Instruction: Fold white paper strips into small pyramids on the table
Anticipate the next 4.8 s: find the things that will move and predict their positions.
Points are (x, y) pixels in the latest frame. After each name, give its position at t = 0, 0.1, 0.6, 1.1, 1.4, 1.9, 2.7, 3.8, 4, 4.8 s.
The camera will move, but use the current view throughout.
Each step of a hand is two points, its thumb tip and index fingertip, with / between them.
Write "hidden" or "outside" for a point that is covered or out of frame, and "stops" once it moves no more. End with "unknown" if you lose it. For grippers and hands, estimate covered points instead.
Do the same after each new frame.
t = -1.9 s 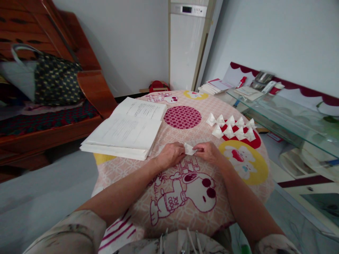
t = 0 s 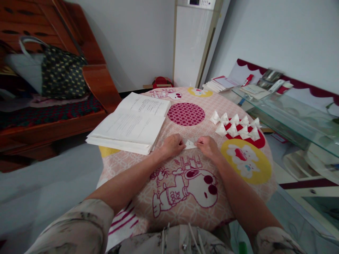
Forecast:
left hand: (183, 145)/(180, 147) (182, 145)/(180, 147) (186, 149)/(192, 152) (186, 149)/(192, 151) (187, 149)/(192, 151) (187, 149)/(192, 151) (185, 147)/(193, 149) (181, 143)/(190, 146) (180, 143)/(191, 146) (183, 142)/(190, 141)
right hand: (195, 144)/(197, 148) (196, 143)/(197, 147) (195, 143)/(197, 147) (198, 145)/(198, 147) (200, 145)/(198, 145) (196, 147)/(195, 146) (194, 146)/(193, 146) (185, 147)/(190, 146) (183, 148)/(189, 145) (196, 147)/(196, 144)

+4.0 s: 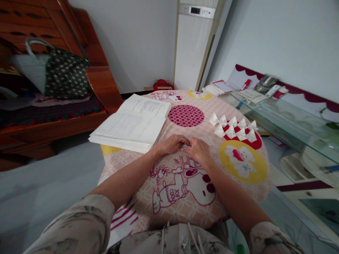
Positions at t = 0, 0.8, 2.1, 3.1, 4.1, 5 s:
left hand: (180, 144)/(190, 147) (183, 142)/(190, 141) (187, 134)/(187, 140) (189, 138)/(188, 142) (190, 138)/(189, 139) (191, 141)/(191, 143)
right hand: (182, 148)/(188, 145) (195, 148)/(195, 145) (195, 141)/(198, 147) (196, 140)/(199, 147) (191, 141)/(192, 143) (190, 143)/(188, 145)

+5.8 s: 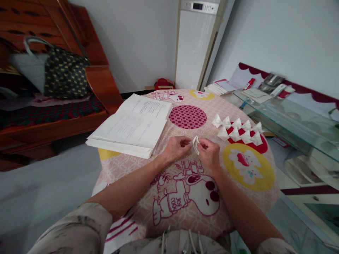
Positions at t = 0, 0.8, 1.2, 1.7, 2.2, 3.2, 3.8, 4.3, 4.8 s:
small folded white paper: (195, 145) (193, 147) (192, 148) (191, 147) (191, 150) (192, 146) (189, 143) stops
left hand: (192, 146)/(194, 143) (191, 148)/(195, 141) (194, 141)/(192, 147) (193, 142)/(190, 146) (192, 143)/(188, 149) (195, 147)/(191, 149) (193, 144)/(190, 146) (192, 143)/(188, 147) (191, 138)/(185, 146)
right hand: (199, 145)/(194, 143) (199, 145)/(192, 142) (199, 146)/(190, 143) (195, 145)/(193, 143) (194, 145)/(195, 150) (196, 143)/(196, 149) (191, 145)/(191, 152) (189, 149)/(190, 154) (190, 150)/(194, 156)

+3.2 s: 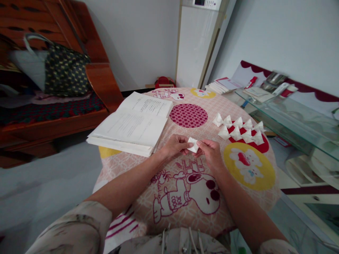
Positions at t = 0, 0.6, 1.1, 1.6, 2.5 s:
small folded white paper: (193, 145) (190, 142) (190, 143) (189, 144) (187, 149)
left hand: (196, 145)/(191, 148) (194, 143)/(191, 145) (193, 142)/(189, 146) (192, 137)/(186, 144) (196, 142)/(187, 145)
right hand: (196, 142)/(197, 148) (191, 144)/(192, 151) (190, 148)/(191, 153) (191, 149)/(194, 155) (188, 151)/(191, 157)

